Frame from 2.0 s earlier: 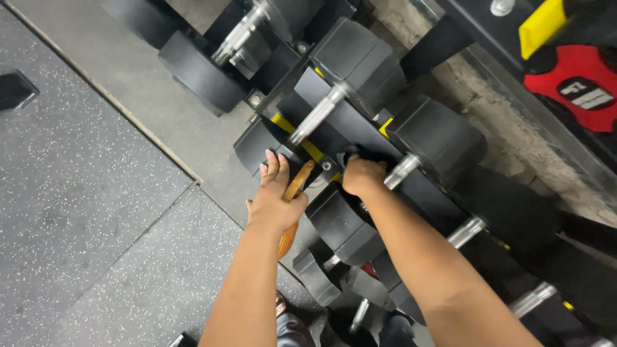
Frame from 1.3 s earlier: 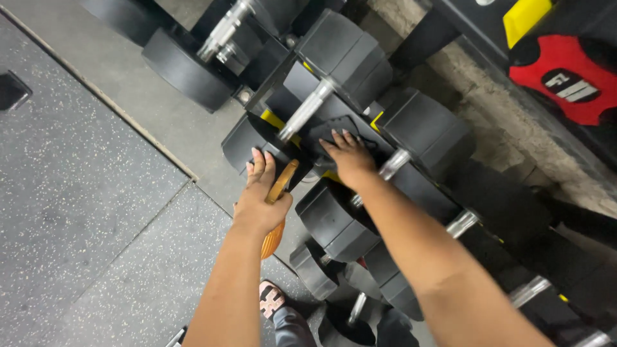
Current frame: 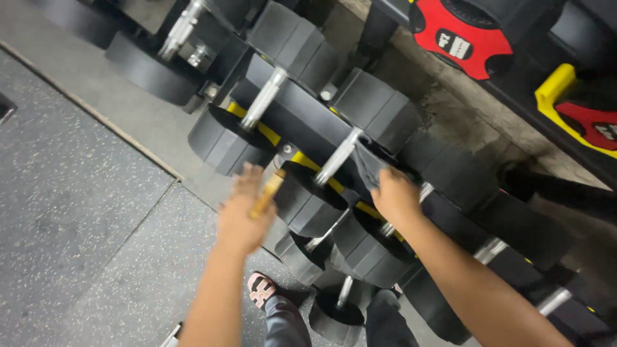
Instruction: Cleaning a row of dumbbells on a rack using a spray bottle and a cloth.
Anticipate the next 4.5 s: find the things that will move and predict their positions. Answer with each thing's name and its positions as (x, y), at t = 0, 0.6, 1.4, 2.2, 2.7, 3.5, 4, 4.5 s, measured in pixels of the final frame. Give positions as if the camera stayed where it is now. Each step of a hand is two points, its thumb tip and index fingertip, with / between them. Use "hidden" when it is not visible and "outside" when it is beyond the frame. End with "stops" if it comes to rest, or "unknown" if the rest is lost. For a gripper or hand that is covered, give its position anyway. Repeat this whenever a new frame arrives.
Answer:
orange spray bottle: (262, 200) (307, 230) (302, 243) (299, 239) (263, 252) (193, 254) (210, 228) (226, 162)
dark grey cloth: (371, 166) (369, 173) (354, 171) (367, 187) (302, 183) (314, 163) (319, 168) (314, 182)
left hand: (272, 208)/(257, 165) (312, 233)/(299, 193) (312, 230)/(301, 193) (310, 225)/(297, 187) (274, 239)/(247, 203) (212, 250)/(187, 211) (226, 224)/(205, 183) (242, 167)/(234, 129)
right hand: (372, 190)/(382, 177) (373, 186)/(374, 183) (359, 185)/(357, 167) (385, 198)/(380, 191) (316, 211)/(313, 178) (319, 199)/(309, 164) (324, 206)/(314, 170) (319, 205)/(319, 172)

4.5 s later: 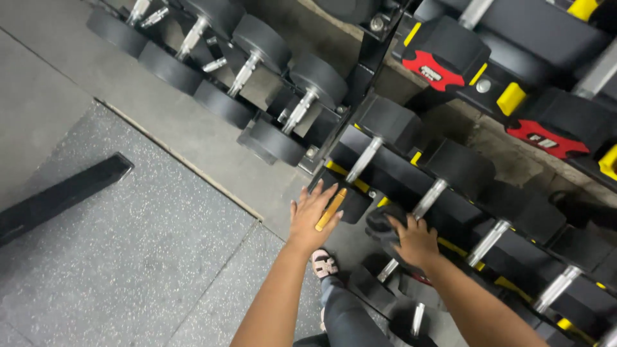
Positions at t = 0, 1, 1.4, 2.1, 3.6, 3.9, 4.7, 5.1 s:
orange spray bottle: (328, 212) (302, 201) (301, 204) (287, 227) (322, 245) (329, 241) (334, 241) (336, 238)
dark grey cloth: (387, 224) (354, 194) (395, 215) (383, 209) (390, 208) stops
left hand: (341, 216)/(334, 185) (308, 206)/(318, 182) (310, 211)/(313, 189) (309, 224)/(308, 221) (332, 240)/(322, 223) (338, 237)/(329, 229) (342, 237)/(332, 224) (342, 233)/(332, 223)
right hand: (393, 245)/(390, 214) (352, 219)/(364, 184) (398, 240)/(402, 208) (389, 235)/(389, 206) (397, 231)/(397, 205) stops

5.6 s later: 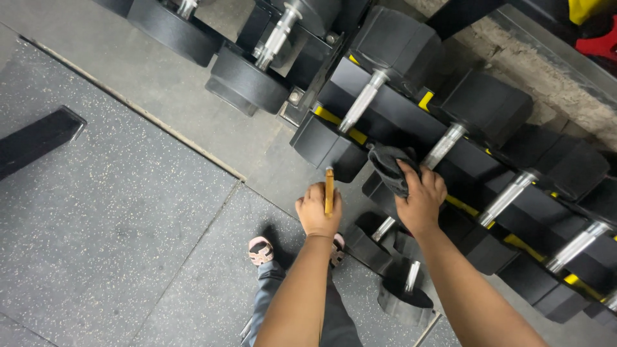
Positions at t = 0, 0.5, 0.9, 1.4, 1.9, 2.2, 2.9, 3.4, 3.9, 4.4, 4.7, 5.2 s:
orange spray bottle: (328, 198) (322, 191) (302, 179) (301, 173) (307, 176) (318, 187) (275, 218) (260, 203) (264, 189) (262, 197) (287, 200) (300, 203)
dark grey cloth: (391, 167) (392, 168) (393, 168) (394, 172) (396, 172) (394, 170) (333, 147) (345, 156) (355, 177) (317, 160) (378, 193) (348, 156)
left hand: (338, 192)/(327, 187) (332, 187)/(321, 178) (312, 176)/(305, 171) (313, 173)/(305, 168) (321, 175)/(314, 164) (332, 182)/(323, 176) (288, 212)/(271, 183) (271, 196)/(260, 167) (277, 182)/(267, 155) (272, 185)/(262, 159) (296, 191)/(292, 164) (307, 194)/(300, 164)
right hand: (398, 189)/(400, 163) (399, 188)/(401, 163) (399, 191)/(402, 165) (400, 191)/(405, 167) (399, 191)/(406, 166) (396, 190)/(405, 165) (307, 166)/(312, 151) (331, 184)/(330, 162) (330, 202)/(335, 169) (310, 186)/(309, 161) (356, 227)/(369, 201) (327, 192)/(328, 154)

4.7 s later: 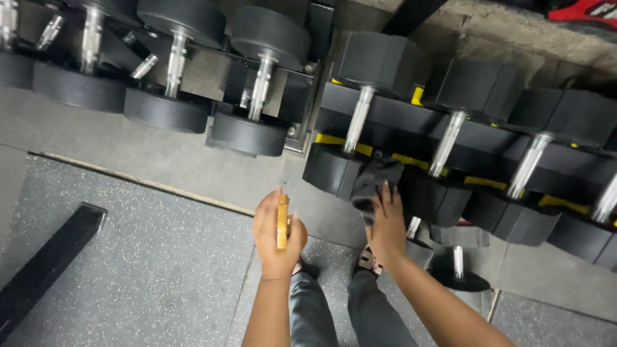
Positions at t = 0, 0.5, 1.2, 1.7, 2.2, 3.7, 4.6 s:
orange spray bottle: (286, 227) (301, 225) (294, 216) (278, 191) (274, 177) (284, 178) (282, 173)
dark grey cloth: (376, 185) (333, 161) (347, 106) (344, 152) (380, 142) (315, 95) (320, 103)
left hand: (292, 215)/(279, 191) (305, 213)/(287, 188) (304, 205)/(284, 180) (291, 183)/(269, 155) (287, 170)/(273, 137) (289, 164)/(262, 142) (289, 159)/(259, 135)
right hand: (366, 225)/(370, 195) (325, 202)/(313, 166) (357, 120)/(362, 100) (352, 166)/(350, 150) (389, 133)/(383, 130) (319, 111)/(317, 99) (327, 117)/(312, 107)

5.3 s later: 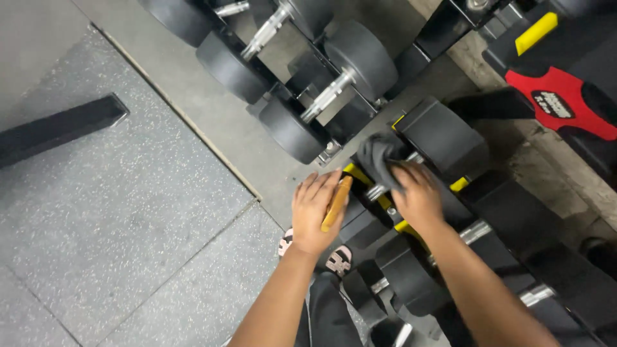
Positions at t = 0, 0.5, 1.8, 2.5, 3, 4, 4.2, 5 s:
orange spray bottle: (334, 206) (332, 201) (332, 195) (328, 188) (330, 187) (341, 183) (343, 181) (349, 185)
dark grey cloth: (382, 158) (413, 188) (421, 141) (408, 101) (406, 110) (415, 109) (413, 103) (433, 157)
left hand: (343, 201)/(339, 169) (342, 197)/(335, 165) (345, 194)/(336, 156) (342, 184)/(331, 150) (343, 181)/(332, 145) (355, 177)/(346, 140) (357, 177)/(348, 139) (361, 180)/(354, 141)
right hand: (396, 189)/(394, 165) (405, 204)/(400, 192) (435, 167)/(433, 142) (399, 124)/(397, 104) (386, 125)/(392, 118) (399, 115)/(408, 109) (390, 112)/(397, 105) (409, 159)/(433, 151)

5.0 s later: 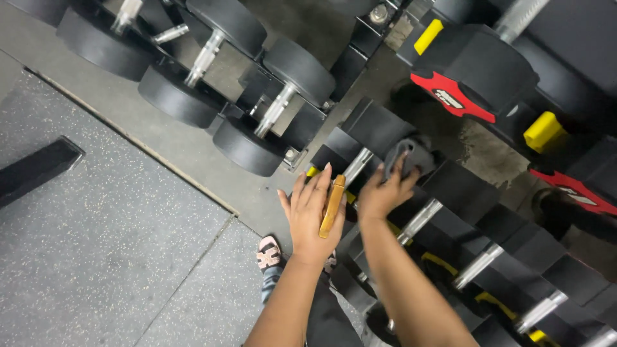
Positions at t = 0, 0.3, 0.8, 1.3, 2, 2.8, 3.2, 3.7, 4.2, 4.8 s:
orange spray bottle: (331, 209) (329, 209) (327, 216) (308, 232) (305, 233) (266, 225) (273, 213) (269, 226) (294, 253) (315, 202)
dark grey cloth: (409, 159) (424, 124) (421, 116) (399, 119) (385, 118) (366, 148) (343, 174) (349, 197) (371, 205) (371, 158)
left hand: (341, 201)/(327, 165) (340, 204)/(327, 167) (337, 209)/(322, 175) (319, 222)/(296, 196) (315, 224)/(292, 197) (278, 220)/(266, 187) (288, 209)/(276, 175) (286, 234)/(266, 179) (304, 256)/(307, 223) (331, 201)/(323, 178)
right hand: (386, 164)/(408, 153) (424, 133)/(435, 134) (409, 141)/(415, 113) (388, 141)/(381, 124) (389, 147)/(380, 123) (358, 166)/(359, 153) (351, 183)/(355, 175) (377, 195)/(358, 189) (400, 204)/(372, 193) (396, 159)/(373, 148)

